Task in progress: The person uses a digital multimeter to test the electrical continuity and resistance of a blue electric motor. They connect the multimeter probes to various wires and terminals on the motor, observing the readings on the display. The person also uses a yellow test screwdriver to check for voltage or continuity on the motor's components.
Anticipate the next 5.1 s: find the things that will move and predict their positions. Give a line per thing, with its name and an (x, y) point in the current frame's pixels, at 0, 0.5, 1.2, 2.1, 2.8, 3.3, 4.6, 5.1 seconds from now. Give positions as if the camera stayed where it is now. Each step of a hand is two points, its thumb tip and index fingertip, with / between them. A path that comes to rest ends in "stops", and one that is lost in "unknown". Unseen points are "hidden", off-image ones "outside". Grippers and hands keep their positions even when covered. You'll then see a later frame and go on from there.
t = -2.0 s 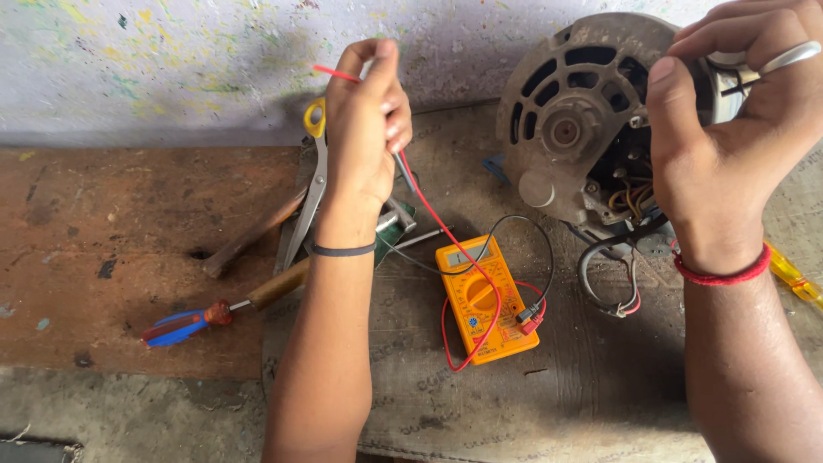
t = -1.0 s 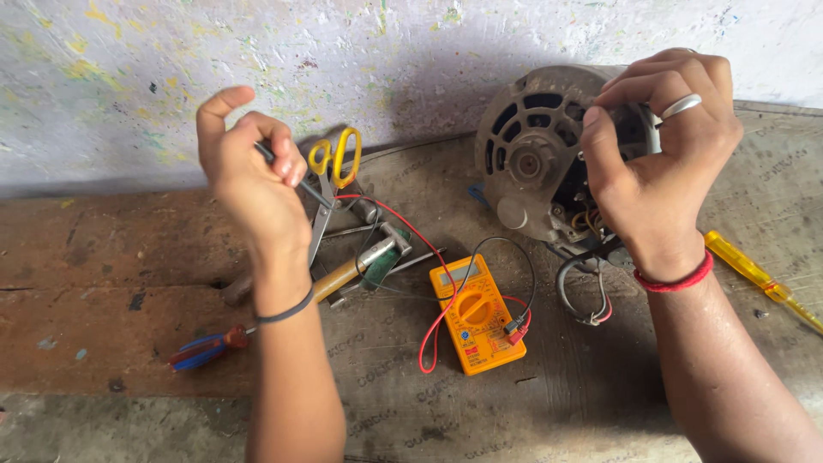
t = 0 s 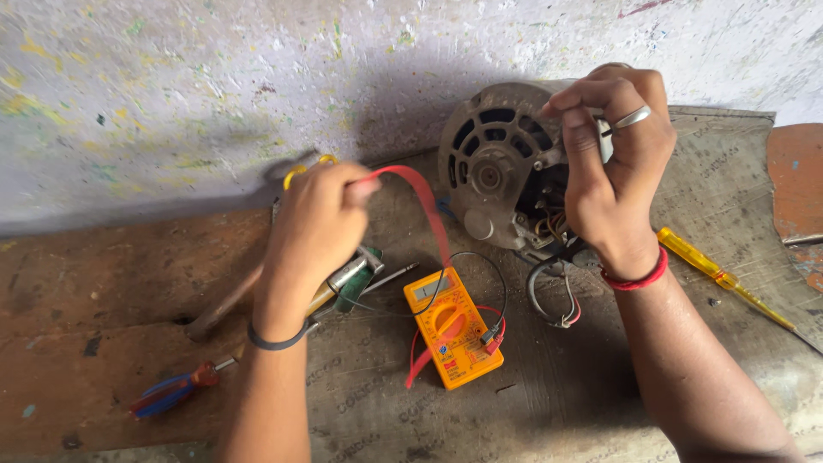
red multimeter test lead: (375, 175) (550, 116) (606, 81) (599, 75) (599, 76) (594, 81) (652, 100) (699, 132)
black multimeter test probe: hidden hidden (538, 192) hidden hidden (518, 227) (493, 215) (494, 210)
left hand: (361, 188)/(366, 182) (533, 106)/(543, 112) (532, 198)/(542, 187) (525, 237)/(538, 201) (528, 224)/(524, 207) (517, 231)/(534, 217) (510, 211)/(525, 205) (510, 209)/(526, 203)
right hand: (572, 109)/(559, 110) (525, 150)/(550, 115) (614, 91)/(602, 105) (609, 90)/(599, 103) (608, 86)/(597, 103) (604, 91)/(594, 104) (662, 132)/(653, 98) (680, 144)/(634, 107)

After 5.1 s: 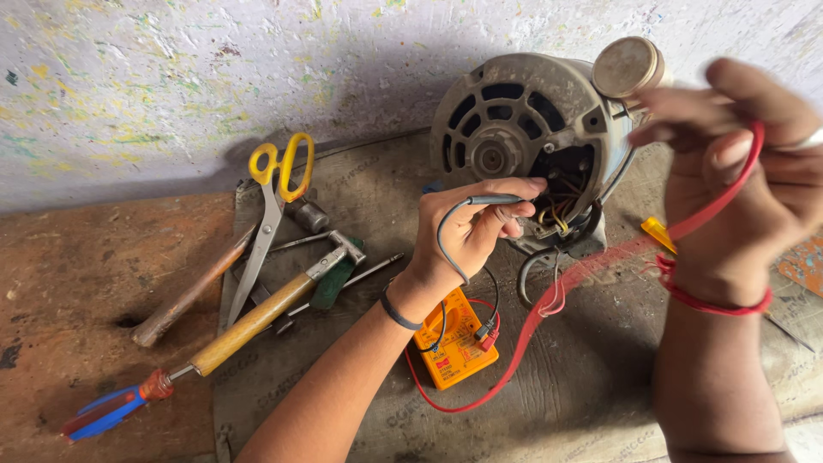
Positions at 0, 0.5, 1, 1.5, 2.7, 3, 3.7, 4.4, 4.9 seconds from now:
red multimeter test lead: (756, 129) (607, 161) (593, 188) (594, 188) (594, 177) (595, 179) (588, 175) stops
black multimeter test probe: (498, 199) (494, 200) (500, 202) (500, 203) (498, 216) (489, 207) (494, 202) (486, 200) (486, 201)
left hand: (517, 199)/(531, 193) (511, 196)/(529, 190) (502, 199)/(530, 190) (501, 200)/(529, 190) (508, 218)/(527, 197) (520, 206)/(525, 193) stops
right hand: (738, 140)/(681, 96) (595, 145)/(626, 140) (574, 161)/(616, 173) (574, 159)/(608, 175) (572, 162)/(607, 164) (574, 164)/(614, 167) (580, 158)/(623, 163) (575, 153)/(617, 169) (575, 153)/(614, 171)

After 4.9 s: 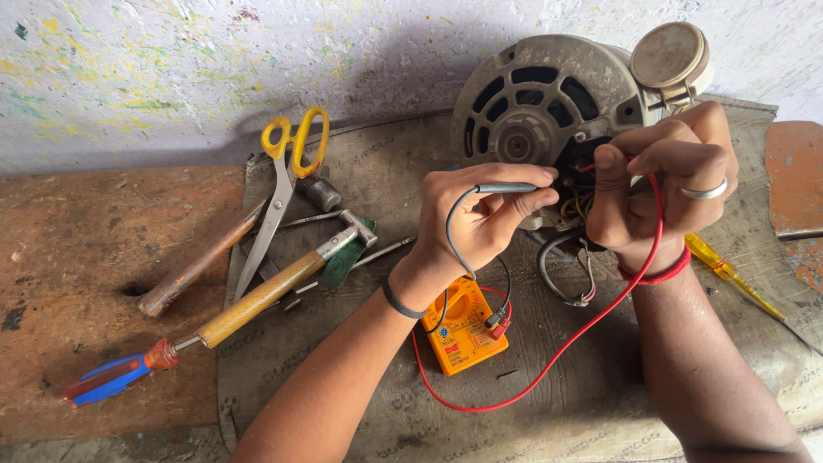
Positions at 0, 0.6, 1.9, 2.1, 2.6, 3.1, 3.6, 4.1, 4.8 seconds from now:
red multimeter test lead: (616, 163) (614, 160) (616, 165) (615, 166) (615, 165) (615, 161) (645, 148) (648, 135) (620, 180)
right hand: (607, 142)/(649, 161) (608, 141)/(643, 164) (605, 144)/(646, 161) (604, 146)/(641, 162) (609, 145)/(639, 162) (606, 144)/(645, 158) (659, 150)/(714, 161) (668, 158)/(695, 148) (615, 162)/(632, 175)

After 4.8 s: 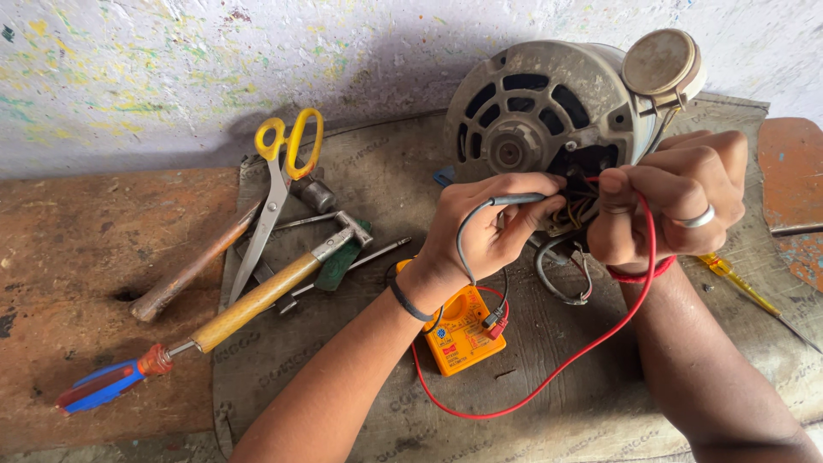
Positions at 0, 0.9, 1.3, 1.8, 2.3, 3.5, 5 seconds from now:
black multimeter test probe: (518, 199) (524, 208) (524, 208) (520, 220) (522, 223) (524, 212) hidden
left hand: (554, 204)/(552, 185) (556, 214)/(551, 192) (556, 213)/(551, 191) (557, 215)/(548, 203) stops

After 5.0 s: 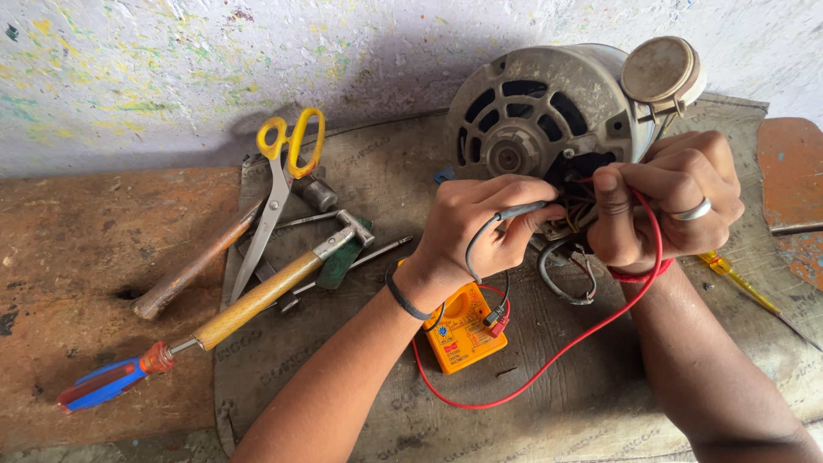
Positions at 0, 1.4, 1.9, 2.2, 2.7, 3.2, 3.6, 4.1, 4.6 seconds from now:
black multimeter test probe: hidden (440, 149) (441, 148) (452, 163) (515, 194) stops

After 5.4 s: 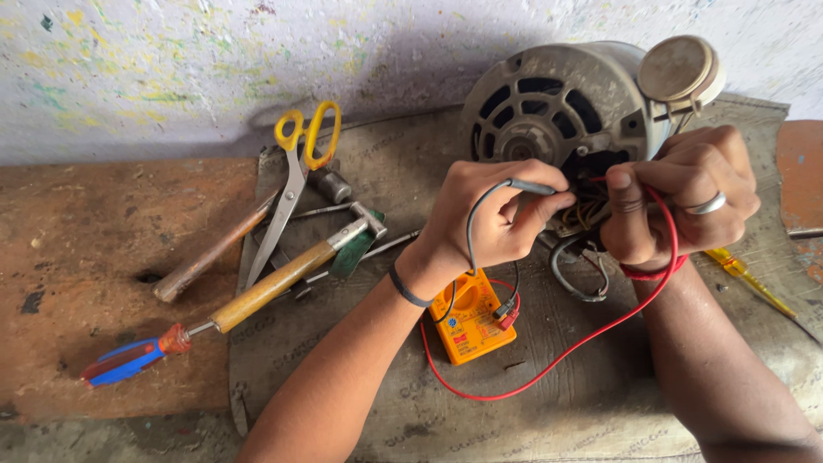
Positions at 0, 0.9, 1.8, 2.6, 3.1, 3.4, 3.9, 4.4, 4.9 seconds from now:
red multimeter test lead: (621, 180) (619, 179) (620, 182) (616, 186) (602, 196) (597, 196) (598, 193) stops
black multimeter test probe: (532, 186) (270, 88) (462, 155) (460, 154) (451, 145) (446, 139) (449, 142) (458, 155) (456, 151)
left hand: (568, 199)/(559, 193) (267, 63)/(285, 64) (512, 143)/(504, 147) (509, 141)/(501, 152) (501, 138)/(498, 144) (493, 137)/(492, 142) (495, 140)/(492, 149) (506, 147)/(500, 155) (505, 145)/(496, 155)
right hand: (616, 168)/(633, 172) (618, 171)/(633, 170) (615, 171)/(635, 174) (614, 175)/(634, 180) (596, 181)/(612, 185) (577, 180)/(594, 180) (578, 185)/(598, 182) (580, 184)/(594, 178) (584, 182)/(601, 175)

